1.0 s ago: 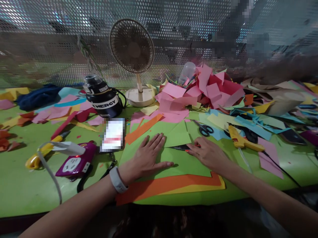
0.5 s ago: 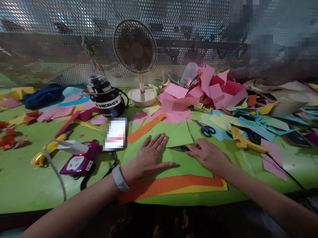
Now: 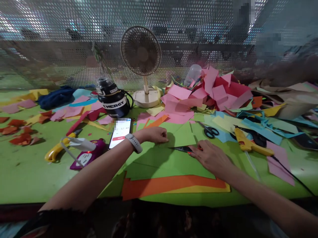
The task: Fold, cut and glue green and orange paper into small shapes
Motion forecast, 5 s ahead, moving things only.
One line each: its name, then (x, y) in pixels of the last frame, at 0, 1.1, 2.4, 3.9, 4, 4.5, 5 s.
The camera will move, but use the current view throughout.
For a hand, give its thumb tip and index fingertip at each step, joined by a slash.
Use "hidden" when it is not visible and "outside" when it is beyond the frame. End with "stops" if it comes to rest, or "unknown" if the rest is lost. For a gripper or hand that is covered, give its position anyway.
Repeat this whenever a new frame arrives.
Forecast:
orange-red utility knife: (188, 149) (179, 149) (212, 125) stops
small green paper piece: (176, 136) (174, 136) (178, 132) (181, 142) (181, 143) (178, 140) (180, 137)
left hand: (169, 141)/(164, 141) (169, 142)/(163, 143) (170, 146)/(171, 135) (176, 146)/(175, 150) (176, 145)/(175, 148) (165, 142)/(163, 146) (197, 178)/(189, 145)
right hand: (190, 154)/(189, 147) (183, 154)/(182, 147) (182, 141)/(183, 139) (188, 148)/(188, 148) (188, 146)/(189, 148) (189, 144)/(191, 145) (189, 143)/(191, 146)

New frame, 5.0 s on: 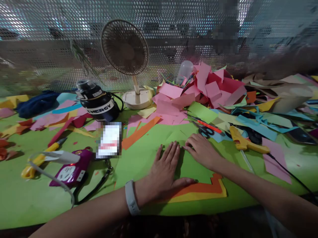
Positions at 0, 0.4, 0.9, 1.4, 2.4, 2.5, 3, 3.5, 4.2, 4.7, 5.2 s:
left hand: (192, 185)/(183, 148) (194, 182)/(181, 148) (194, 182)/(179, 149) (192, 182)/(180, 149) (192, 182)/(179, 150) (192, 182)/(179, 150) (192, 181)/(179, 150) (191, 182)/(180, 149) (192, 182)/(179, 150) (178, 183)/(165, 149) (178, 184)/(166, 148)
right hand: (184, 145)/(186, 148) (184, 146)/(186, 148) (186, 146)/(189, 148) (204, 143)/(204, 146) (179, 167)/(179, 145) (178, 167)/(180, 145) (179, 167)/(179, 145) (178, 167)/(179, 145) (185, 168)/(186, 145) (191, 167)/(191, 143) (188, 146)/(193, 143)

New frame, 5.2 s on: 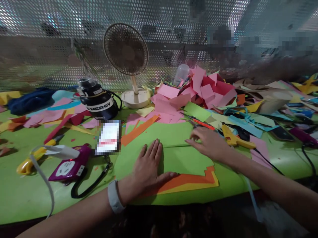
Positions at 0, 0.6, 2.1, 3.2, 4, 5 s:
small green paper piece: (171, 139) (172, 141) (174, 140) (167, 140) (175, 142) (175, 145)
left hand: (175, 176)/(164, 144) (175, 176)/(162, 145) (175, 149)/(165, 156) (159, 143)/(144, 146) (169, 147)/(169, 147) (170, 149)/(170, 150)
right hand: (185, 142)/(189, 140) (172, 150)/(185, 151) (174, 152)/(188, 152) (178, 148)/(183, 144) (182, 148)/(186, 147) (184, 149)/(184, 152)

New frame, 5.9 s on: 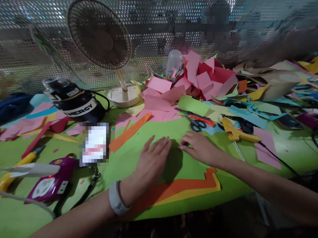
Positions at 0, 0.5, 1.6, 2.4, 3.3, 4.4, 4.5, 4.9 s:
left hand: (166, 153)/(172, 144) (187, 178)/(177, 144) (185, 177)/(178, 147) (189, 176)/(177, 145) (185, 182)/(171, 146) (183, 183)/(171, 147) (183, 183)/(171, 146) (176, 181)/(165, 148)
right hand: (180, 147)/(182, 148) (180, 146)/(182, 148) (176, 167)/(177, 144) (179, 167)/(178, 145) (196, 161)/(198, 142) (201, 151)/(215, 151) (197, 145)/(210, 146) (171, 154)/(187, 154)

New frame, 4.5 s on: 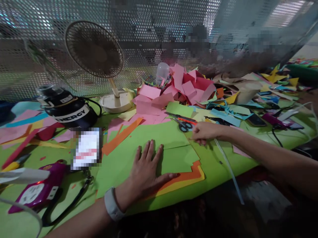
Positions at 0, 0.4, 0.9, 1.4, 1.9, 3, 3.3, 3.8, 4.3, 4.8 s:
small green paper piece: (164, 140) (161, 141) (161, 141) (160, 141) (154, 142) (151, 123) (160, 137) (157, 145) (155, 144) (153, 137)
left hand: (173, 177)/(162, 145) (167, 175)/(156, 147) (168, 149)/(156, 155) (167, 151)/(153, 158) (142, 153)/(124, 161) (147, 118)/(143, 123) (159, 123)/(158, 125) (154, 128)/(151, 133) (153, 128)/(149, 132) (154, 128)/(152, 136)
right hand: (184, 142)/(195, 142) (162, 152)/(176, 151) (165, 152)/(177, 151) (163, 152)/(177, 151) (165, 151)/(177, 151) (170, 136)/(172, 136) (168, 133)/(152, 132) (161, 142)/(153, 144) (161, 147)/(149, 147) (162, 141)/(154, 144)

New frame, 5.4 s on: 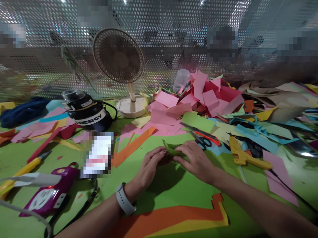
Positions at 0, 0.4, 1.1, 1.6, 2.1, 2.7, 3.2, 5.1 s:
small green paper piece: (172, 149) (169, 144) (172, 144) (171, 145) (171, 145) (172, 145) (171, 145) (170, 147)
left hand: (169, 151)/(171, 153) (169, 148)/(167, 156) (165, 146)/(164, 155) stops
right hand: (174, 156)/(173, 153) (175, 151)/(178, 139) (175, 149)/(179, 152) (175, 150)/(178, 150) (175, 150)/(178, 151) (178, 145)/(180, 150) (180, 142)/(181, 149) (176, 150)/(185, 157)

